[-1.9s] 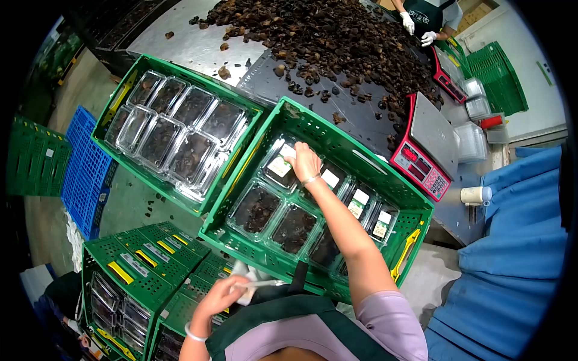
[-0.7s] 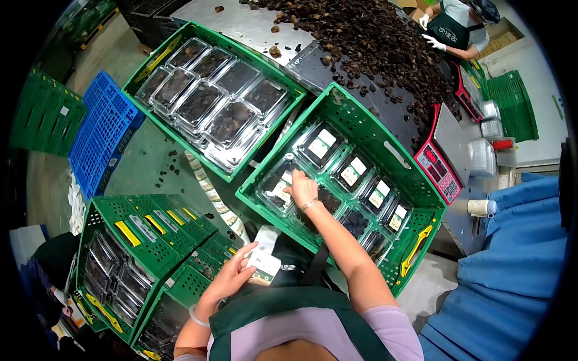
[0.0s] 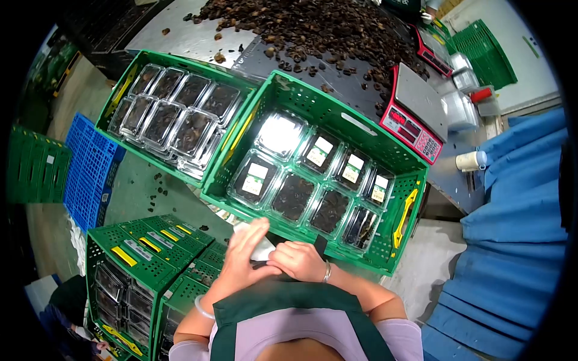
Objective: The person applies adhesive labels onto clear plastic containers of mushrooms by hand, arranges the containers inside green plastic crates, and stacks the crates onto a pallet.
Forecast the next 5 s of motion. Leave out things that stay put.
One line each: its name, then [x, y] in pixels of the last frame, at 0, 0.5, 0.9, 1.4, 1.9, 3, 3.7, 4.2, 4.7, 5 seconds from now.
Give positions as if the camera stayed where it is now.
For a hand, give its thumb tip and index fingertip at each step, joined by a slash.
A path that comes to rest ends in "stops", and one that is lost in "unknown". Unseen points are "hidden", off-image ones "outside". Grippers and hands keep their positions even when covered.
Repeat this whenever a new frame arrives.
strip of adhesive labels on white backing: [259, 247] [269, 256] [278, 257] [290, 257] [305, 249] [203, 232] [109, 126] [125, 98] [132, 89] [131, 103]
white and green label: [262, 249] [291, 196] stops
white and green label: hidden [268, 258] [327, 203] [328, 210] stops
white and green label: hidden hidden hidden [286, 260] [300, 249] [363, 231] stops
clear mushroom container: hidden hidden hidden hidden hidden [209, 102] [209, 102] [164, 115] [323, 150] [352, 161]
clear mushroom container: [145, 80] [145, 80] [145, 80] [145, 80] [145, 80] [145, 80] [145, 80] [163, 85] [166, 92] [163, 92]
left hand: [280, 268]/[268, 226] [265, 250]/[270, 240] [268, 257]/[272, 251] [289, 251]/[292, 243] [306, 242]/[316, 227] [202, 234]/[198, 217] [122, 87]/[125, 85] [172, 76]/[171, 69] [172, 78]/[169, 72] [165, 74]/[161, 68]
right hand: [274, 263]/[275, 259] [286, 213]/[291, 196] [332, 196]/[339, 195] [298, 252]/[304, 245] [313, 240]/[317, 231] [359, 181]/[365, 171] [180, 119]/[190, 115] [165, 112]/[178, 109] [337, 115]/[355, 121] [360, 131]/[371, 126]

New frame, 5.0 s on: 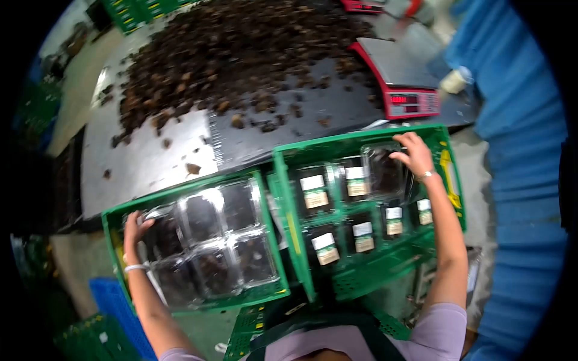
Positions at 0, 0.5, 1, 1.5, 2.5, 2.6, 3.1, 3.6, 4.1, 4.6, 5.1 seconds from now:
strip of adhesive labels on white backing: [149, 275] [165, 291] [194, 317] [259, 356] [321, 232] [322, 263] [207, 345] [173, 321] [235, 357] [352, 335] [351, 319]
white and green label: hidden hidden hidden hidden hidden hidden hidden hidden hidden [336, 325] [345, 308]
clear mushroom container: [163, 235] [124, 290] [137, 325] [205, 264] [322, 194] [316, 191] stops
clear mushroom container: [239, 207] [239, 207] [225, 210] [386, 167] [359, 176] stops
clear mushroom container: hidden hidden hidden hidden hidden hidden [211, 283] [205, 282] [352, 240] [370, 240] [370, 240]
left hand: [151, 222]/[141, 218] [122, 312]/[105, 312] outside/[117, 356] [145, 338]/[133, 300] [354, 151]/[334, 145] [351, 173]/[340, 166] [195, 341]/[187, 337] [177, 297]/[164, 291] [207, 348]/[232, 336] [307, 332]/[324, 318] [345, 315]/[340, 318]
right hand: [393, 152]/[398, 139] [199, 209]/[205, 191] [186, 214]/[196, 200] [449, 179]/[455, 157] [391, 193]/[390, 173] [379, 200]/[378, 176] [186, 263]/[186, 243] [207, 270]/[217, 257] [371, 215]/[374, 202] [338, 332]/[335, 319] [352, 309]/[351, 302]

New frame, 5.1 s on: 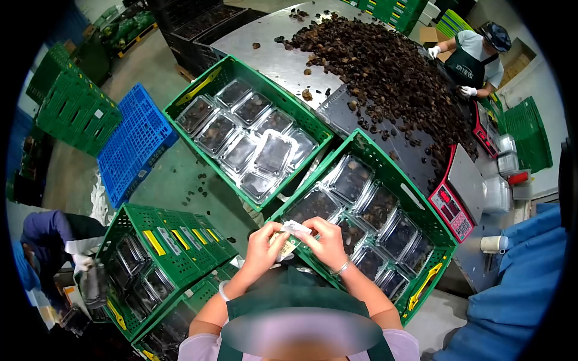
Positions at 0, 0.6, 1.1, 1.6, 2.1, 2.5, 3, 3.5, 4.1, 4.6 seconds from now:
strip of adhesive labels on white backing: [287, 242] [290, 235] [303, 239] [302, 257] [269, 269] [261, 257] [212, 238] [297, 268] [330, 275] [348, 281]
white and green label: [289, 239] [348, 173] [350, 180] stops
white and green label: hidden hidden [302, 239] [376, 208] stops
white and green label: hidden hidden hidden hidden hidden hidden hidden [298, 267] [396, 238] [398, 236]
white and green label: hidden hidden hidden hidden hidden hidden hidden hidden [329, 275] [404, 253]
left hand: [288, 234]/[282, 234] [288, 234]/[288, 230] [305, 225]/[307, 224] [298, 257]/[301, 252] [239, 254]/[259, 246] [223, 260]/[220, 256] [196, 237]/[191, 218] [292, 267]/[285, 264] [330, 270]/[337, 261] [345, 281]/[349, 275]
right hand: [299, 232]/[302, 230] [353, 172]/[361, 171] [313, 233]/[316, 231] [377, 211]/[386, 197] [324, 264]/[323, 254] [458, 138]/[462, 133] [242, 238]/[241, 236] [314, 257]/[317, 257] [395, 239]/[405, 235] [416, 246]/[416, 249]

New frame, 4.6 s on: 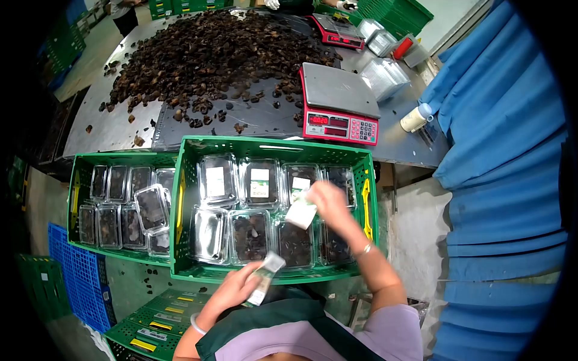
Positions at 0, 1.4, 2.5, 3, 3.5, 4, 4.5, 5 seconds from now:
strip of adhesive labels on white backing: [265, 277] [209, 295] [242, 304] [257, 288] [196, 299] [90, 280] [90, 246] hidden
white and green label: [302, 211] [338, 187] stops
white and green label: [260, 289] [202, 235] stops
white and green label: hidden [225, 291] [246, 236] stops
white and green label: hidden hidden hidden [259, 285] [339, 240] stops
clear mushroom container: hidden hidden hidden hidden [106, 228] [106, 228] [111, 230] [96, 221]
left hand: [260, 280]/[262, 271] [206, 287]/[207, 284] [236, 305]/[241, 303] [254, 290]/[254, 283] [194, 302]/[196, 296] [71, 269]/[75, 278] [105, 217]/[101, 204] [89, 223]/[83, 216]
right hand: [308, 196]/[312, 197] [211, 282]/[215, 278] [287, 239]/[293, 232] [268, 277]/[269, 273] [333, 227]/[339, 205] [124, 195]/[127, 183] [105, 181]/[109, 169] [101, 177]/[107, 167]

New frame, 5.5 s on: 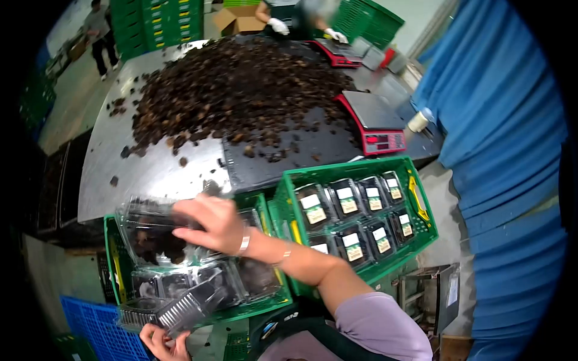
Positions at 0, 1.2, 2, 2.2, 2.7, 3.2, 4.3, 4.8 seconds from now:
strip of adhesive labels on white backing: hidden outside [159, 322] [155, 327] [179, 338] [225, 353] [381, 320] [347, 313]
clear mushroom container: [158, 231] hidden hidden hidden [378, 192] stops
clear mushroom container: [176, 307] [320, 205] stops
clear mushroom container: hidden hidden [194, 291] [194, 291] [155, 287] [172, 316] [328, 260] [328, 260]
clear mushroom container: hidden hidden [204, 238] [234, 248] [213, 248] [240, 223] hidden [396, 232]
left hand: [184, 329]/[163, 331] outside [171, 286]/[161, 270] [171, 285]/[162, 271] [154, 298]/[143, 293] [191, 349]/[179, 351] [356, 326]/[360, 308] [345, 312]/[335, 304]
right hand: [180, 235]/[180, 206] [294, 239]/[285, 228] [206, 232]/[213, 223] [204, 228]/[212, 211] [200, 234]/[203, 218] [280, 225]/[283, 197] [357, 258]/[344, 244] [343, 304]/[344, 299]

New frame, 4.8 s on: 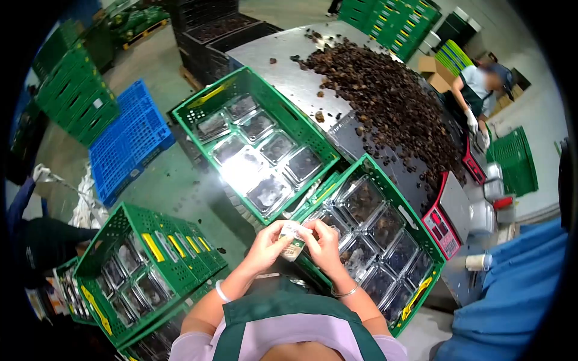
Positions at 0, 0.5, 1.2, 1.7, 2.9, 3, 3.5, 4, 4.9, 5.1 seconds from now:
strip of adhesive labels on white backing: [292, 242] [313, 239] [333, 268] [348, 279] [349, 288] [360, 282] [355, 298] [313, 286] [282, 287] [300, 293]
white and green label: [292, 244] [311, 242] [363, 202] stops
white and green label: hidden hidden [348, 254] [386, 227] stops
white and green label: hidden hidden hidden hidden [354, 289] [366, 282] [423, 270] [420, 275] stops
white and green label: hidden hidden hidden hidden hidden hidden [360, 299] [314, 290] [321, 243] [325, 247]
left hand: [294, 234]/[297, 223] [323, 254]/[319, 229] [339, 264]/[335, 259] [352, 272]/[355, 267] [352, 282]/[347, 279] [360, 274]/[354, 272] [346, 294]/[345, 291] [309, 286]/[305, 276] [280, 294]/[285, 285] [298, 287]/[303, 276]
right hand: [300, 231]/[304, 231] [332, 232]/[331, 231] [368, 244]/[367, 244] [361, 266]/[365, 254] [436, 260]/[436, 261] [409, 267]/[410, 265] [422, 268]/[430, 265] [319, 279]/[321, 274] [324, 240]/[337, 223] [307, 290]/[313, 279]

